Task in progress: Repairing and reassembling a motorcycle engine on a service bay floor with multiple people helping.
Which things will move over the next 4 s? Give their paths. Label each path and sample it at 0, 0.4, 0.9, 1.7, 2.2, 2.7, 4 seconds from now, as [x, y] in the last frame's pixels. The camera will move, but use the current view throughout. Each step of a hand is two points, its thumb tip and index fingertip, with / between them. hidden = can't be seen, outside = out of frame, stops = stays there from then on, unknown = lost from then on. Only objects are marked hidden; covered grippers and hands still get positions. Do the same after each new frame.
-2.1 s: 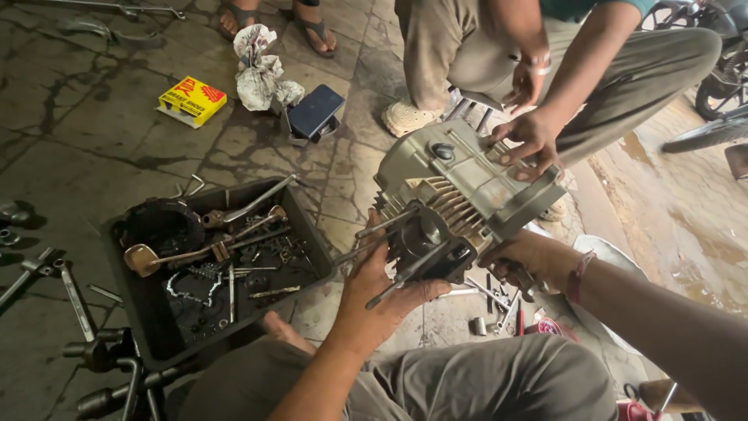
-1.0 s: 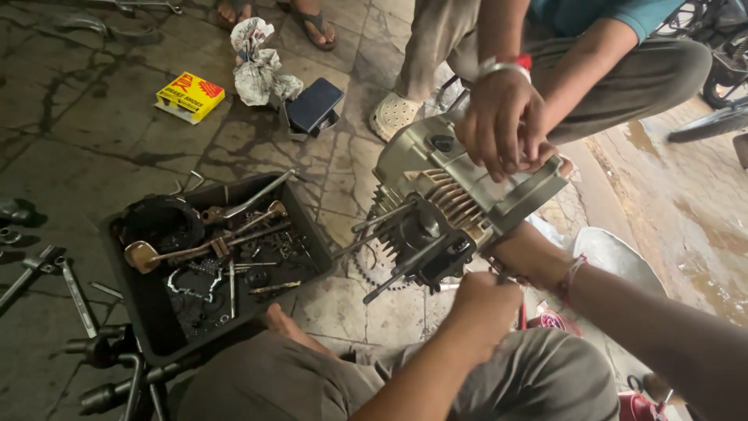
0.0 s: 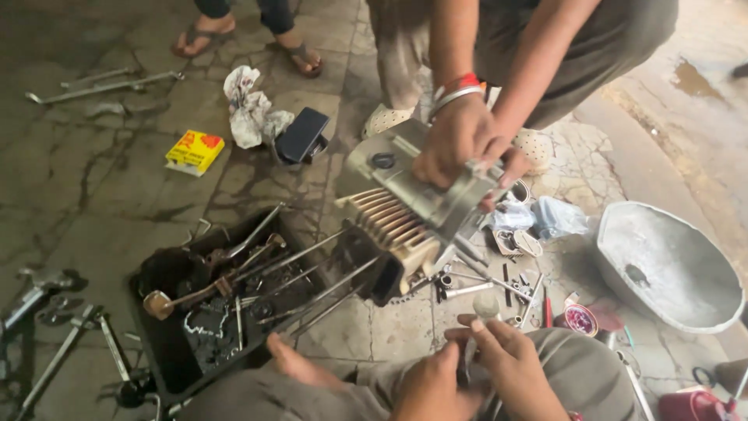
steel open-ended wrench: [470, 349] [468, 281] [473, 276] [477, 271] [491, 276] [480, 270] [500, 266]
left hand: [480, 373]/[462, 342] [452, 260]/[461, 270] [457, 256]/[472, 264] [454, 261]/[469, 265] [459, 272]/[467, 270] [454, 271]/[459, 266] [470, 245]/[487, 252]
right hand: [474, 326]/[461, 320] [477, 294]/[461, 306] [480, 289]/[463, 299] [513, 302]/[494, 264] [491, 288]/[477, 270] [510, 264]/[494, 265] [480, 260]/[485, 276]

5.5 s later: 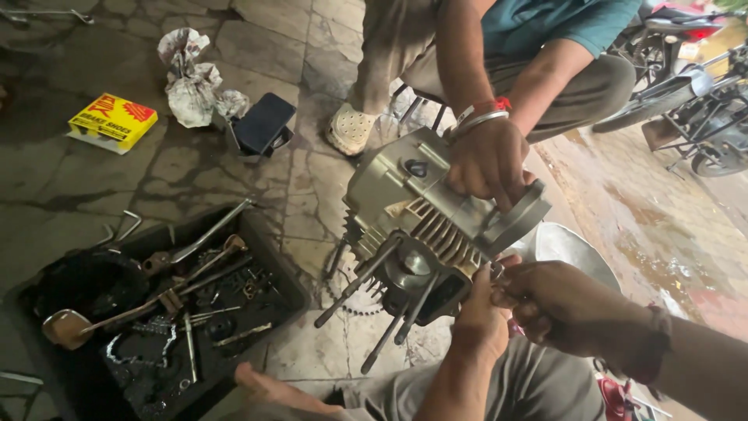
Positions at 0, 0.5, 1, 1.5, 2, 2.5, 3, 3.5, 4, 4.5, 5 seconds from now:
steel open-ended wrench: [500, 276] [498, 284] [497, 293] [500, 284] [460, 270] [465, 273] [459, 282] [457, 285] [457, 288] [455, 286] hidden
left hand: [483, 264]/[511, 261] [482, 265]/[511, 268] [473, 279]/[491, 284] [528, 316]/[506, 314] [496, 314]/[489, 310] [486, 316]/[478, 309] [468, 319]/[463, 312] [460, 314]/[454, 313] [466, 306]/[457, 308] [466, 304]/[458, 301] [466, 299]/[460, 293]
right hand: [507, 284]/[498, 285] [501, 297]/[487, 294] [492, 332]/[484, 312] [500, 280]/[481, 263] [470, 260]/[449, 255] [467, 246]/[453, 264] [466, 249]/[453, 264] [464, 255]/[456, 259] [468, 261]/[462, 259] [467, 267]/[469, 258] [467, 271]/[473, 257]

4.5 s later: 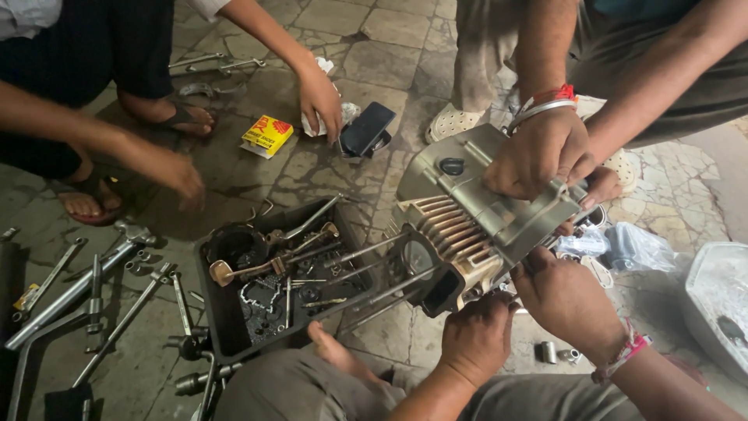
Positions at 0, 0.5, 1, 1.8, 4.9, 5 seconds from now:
steel open-ended wrench: [503, 289] hidden hidden [438, 344] [434, 351] [434, 351]
red-tipped mallet with metal handle: hidden hidden hidden hidden [486, 123] [471, 134]
left hand: [515, 311]/[506, 306] [516, 305]/[512, 298] [507, 311]/[502, 304] [466, 359]/[454, 345] [467, 317]/[422, 252] [467, 317]/[423, 252]
right hand: [516, 270]/[526, 263] [517, 275]/[532, 262] [515, 278]/[524, 265] [605, 321]/[590, 319] [645, 162]/[651, 128] [602, 161]/[612, 128]

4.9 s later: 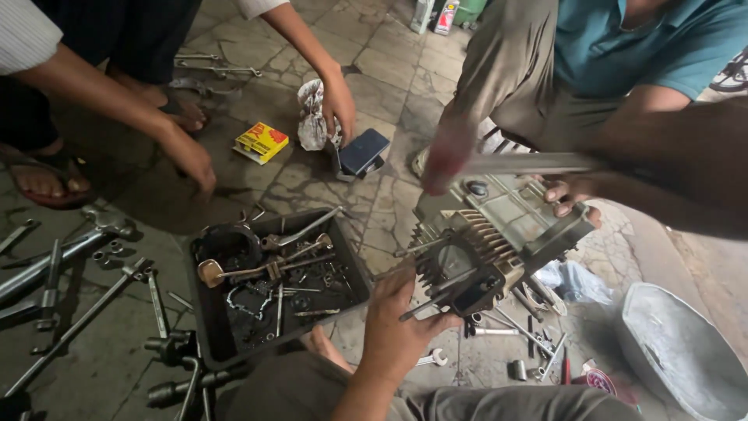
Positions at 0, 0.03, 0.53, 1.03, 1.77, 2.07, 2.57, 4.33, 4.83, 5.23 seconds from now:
red-tipped mallet with metal handle: [503, 163] [490, 169] [417, 215] [424, 224] [422, 203] [449, 225] [492, 260] outside hidden hidden
left hand: [460, 325]/[422, 267] [460, 325]/[423, 266] [462, 321]/[428, 266] [460, 320]/[420, 261] [459, 319]/[432, 263] [461, 321]/[426, 260] [460, 317]/[422, 265] [436, 322]/[427, 314] [476, 301]/[473, 308] [488, 303]/[488, 309]
right hand: [622, 204]/[621, 181] [594, 200]/[595, 178] [480, 204]/[446, 172] [473, 207]/[430, 182] [505, 201]/[482, 185] unknown

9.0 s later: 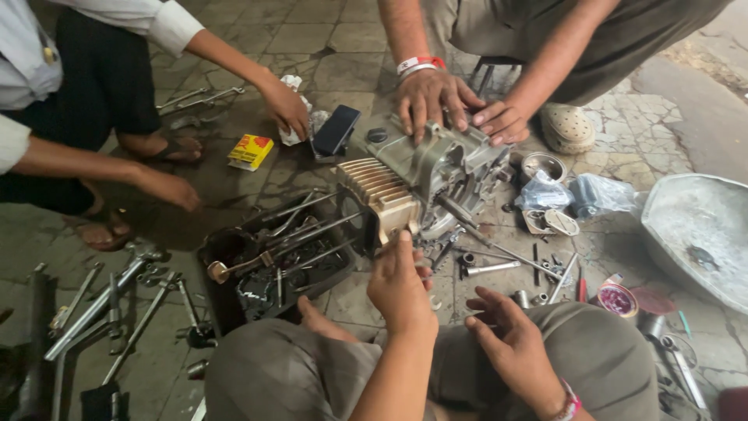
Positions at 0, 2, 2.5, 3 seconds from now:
grey-brown rag: hidden [447, 330] [462, 328] [432, 334]
left hand: [399, 238]/[405, 244] [412, 314]/[432, 305] [470, 387]/[472, 357] [442, 377]/[396, 316]
right hand: [470, 322]/[475, 290] [478, 380]/[479, 347] unknown

